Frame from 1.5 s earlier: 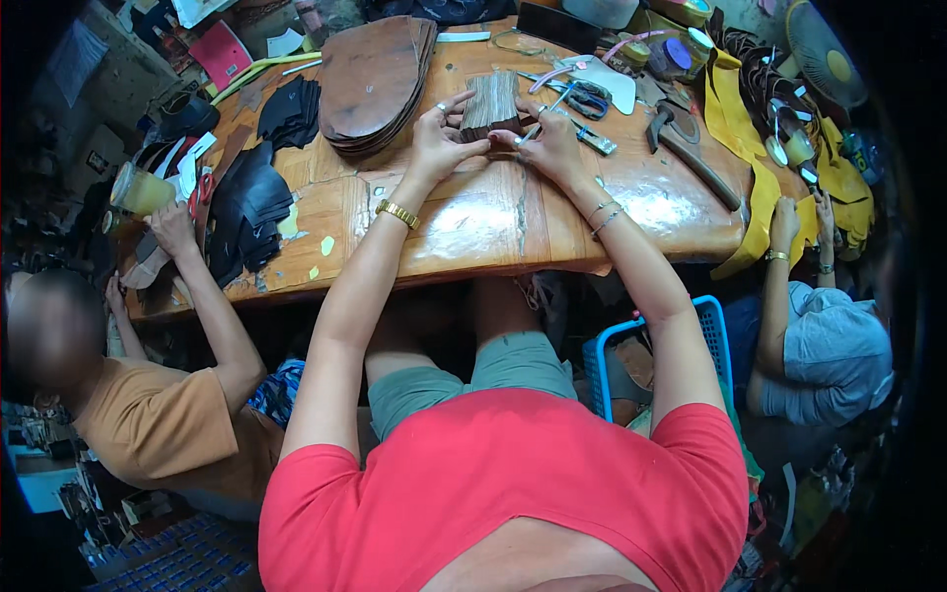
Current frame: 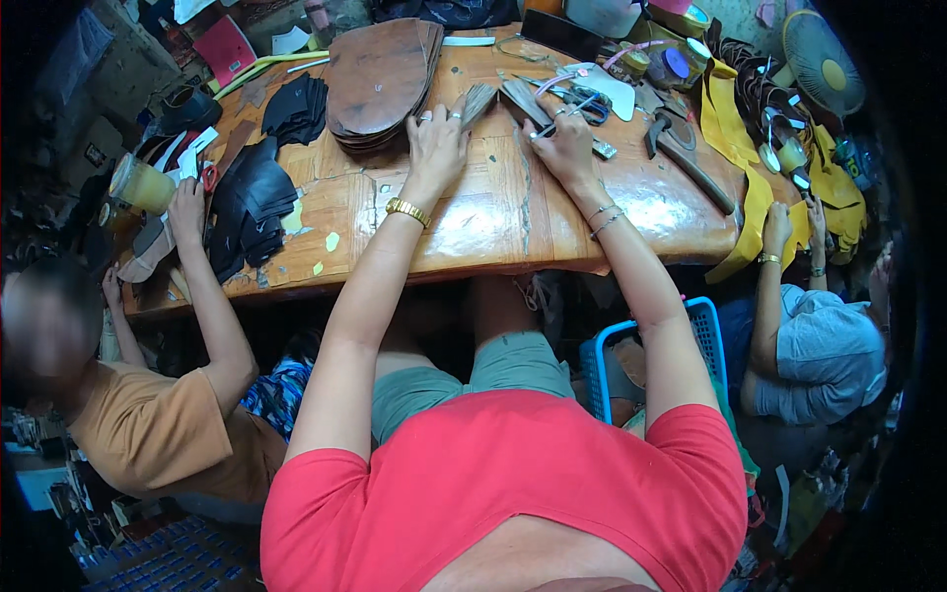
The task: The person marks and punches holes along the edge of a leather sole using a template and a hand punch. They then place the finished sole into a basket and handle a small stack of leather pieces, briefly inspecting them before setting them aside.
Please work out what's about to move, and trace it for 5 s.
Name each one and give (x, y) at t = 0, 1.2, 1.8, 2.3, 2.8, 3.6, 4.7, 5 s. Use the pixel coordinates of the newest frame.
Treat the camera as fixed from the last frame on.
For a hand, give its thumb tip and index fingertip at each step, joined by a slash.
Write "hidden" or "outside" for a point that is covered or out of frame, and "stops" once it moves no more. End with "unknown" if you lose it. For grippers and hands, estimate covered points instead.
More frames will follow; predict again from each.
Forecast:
stack of brown leather strips: (473, 107) (440, 62) (443, 64) (440, 66) (490, 105) (485, 144) (490, 104) (488, 103)
stack of brown leather strips: (524, 104) (505, 89) (485, 64) (476, 76) (464, 69) stops
thin silver pen with blue tip: (562, 118) hidden (527, 54) (506, 72) (567, 88) (513, 120) (532, 123) (534, 121)
left hand: (465, 132)/(463, 97) (425, 91)/(436, 68) (432, 89)/(429, 63) (438, 91)/(427, 59) (470, 124)/(473, 85) (463, 147)/(473, 109) (458, 100)/(469, 81) (465, 107)/(473, 86)
right hand: (527, 124)/(540, 100) (532, 92)/(533, 92) (502, 82)/(502, 53) (500, 91)/(487, 67) (544, 74)/(536, 50) (530, 149)/(507, 133) (499, 135)/(494, 111) (494, 138)/(495, 109)

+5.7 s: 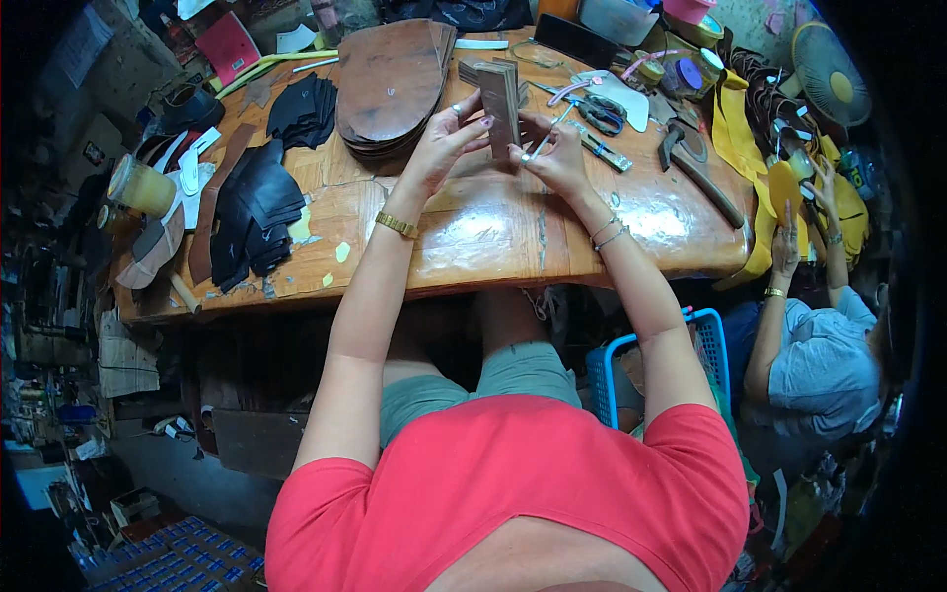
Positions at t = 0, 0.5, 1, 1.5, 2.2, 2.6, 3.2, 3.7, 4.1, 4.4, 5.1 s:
stack of brown leather strips: (500, 111) (473, 118) (485, 123) (506, 123) (505, 139) (503, 135) (548, 59) (516, 60) stops
stack of brown leather strips: (473, 73) (473, 73) (473, 73) (473, 73) (473, 73) (473, 73) (473, 73) (473, 73) (473, 73) (480, 75) (485, 122)
thin silver pen with blue tip: (550, 132) (548, 131) (567, 125) (585, 119) (551, 129) (543, 130) (549, 75) (552, 41) (555, 35) (523, 66) (535, 107)
left hand: (490, 121)/(489, 92) (480, 113)/(486, 95) (490, 143)/(493, 103) (493, 145)/(490, 98) (489, 160)/(488, 113) (486, 152)/(491, 116) (514, 136)/(473, 75) (519, 148)/(498, 92) (518, 150)/(505, 96) (510, 145)/(494, 93) (506, 137)/(492, 84)
right hand: (509, 150)/(513, 115) (510, 146)/(508, 113) (529, 128)/(514, 119) (546, 132)/(543, 97) (531, 147)/(519, 117) (523, 149)/(513, 117) (572, 64)/(562, 55) (530, 46)/(529, 54) (520, 44)/(532, 36) (493, 86)/(501, 67) (511, 138)/(512, 119)

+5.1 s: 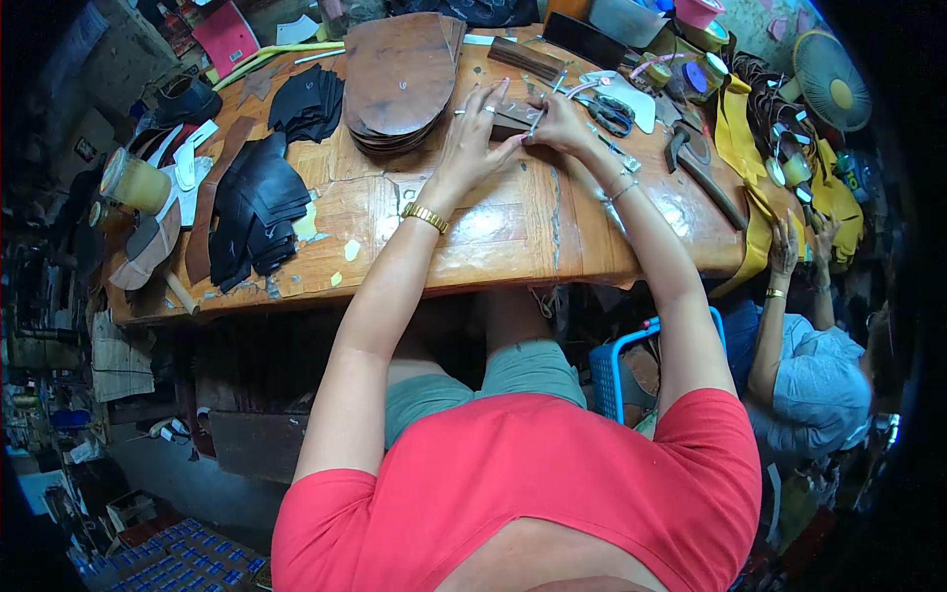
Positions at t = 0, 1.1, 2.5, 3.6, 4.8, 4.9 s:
stack of brown leather strips: (511, 120) (537, 150) (530, 157) (512, 114) (520, 119) (520, 119)
thin silver pen with blue tip: (546, 105) (584, 146) (633, 196) (665, 161) (614, 186) (613, 184)
metal utility knife: (614, 151) (614, 151) (614, 151) (604, 146) (562, 164) (564, 160)
left hand: (519, 135)/(507, 81) (515, 155)/(525, 123) (517, 132)/(536, 138) (501, 111)/(497, 105) (557, 171)/(564, 167) (561, 174)/(567, 167)
right hand: (521, 136)/(521, 116) (550, 169)/(547, 129) (582, 170)/(569, 155) (620, 168)/(625, 151) (570, 179)/(570, 170) (570, 178)/(570, 169)

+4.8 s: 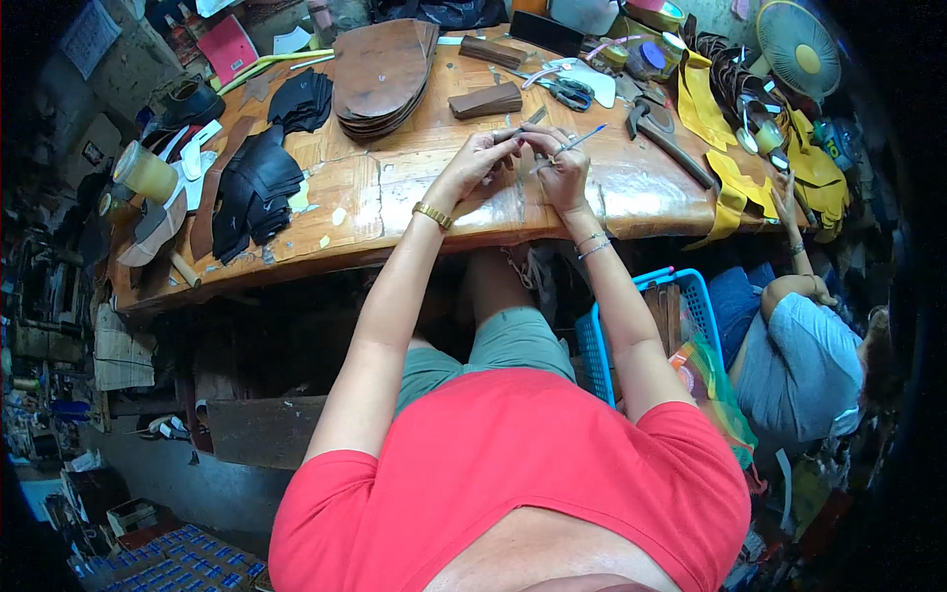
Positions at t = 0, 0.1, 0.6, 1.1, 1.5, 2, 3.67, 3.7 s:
thin silver pen with blue tip: (570, 147) (569, 145) (597, 139) (629, 150) (623, 151) (649, 135) (620, 115) (619, 114)
metal utility knife: (521, 132) (522, 127) (529, 133) (551, 154) (543, 148) (537, 141) (568, 118) (569, 119)
left hand: (519, 141)/(527, 139) (523, 143)/(530, 139) (539, 146)/(543, 132) (556, 172)/(556, 145) (549, 167)/(546, 138) (539, 165)/(536, 130) (487, 104)/(479, 80) (488, 105)/(478, 82)
right hand: (530, 145)/(528, 136) (530, 144)/(528, 135) (565, 126)/(559, 116) (618, 141)/(622, 134) (613, 146)/(616, 138) (627, 126)/(630, 114) (597, 132)/(601, 110) (595, 133)/(598, 109)

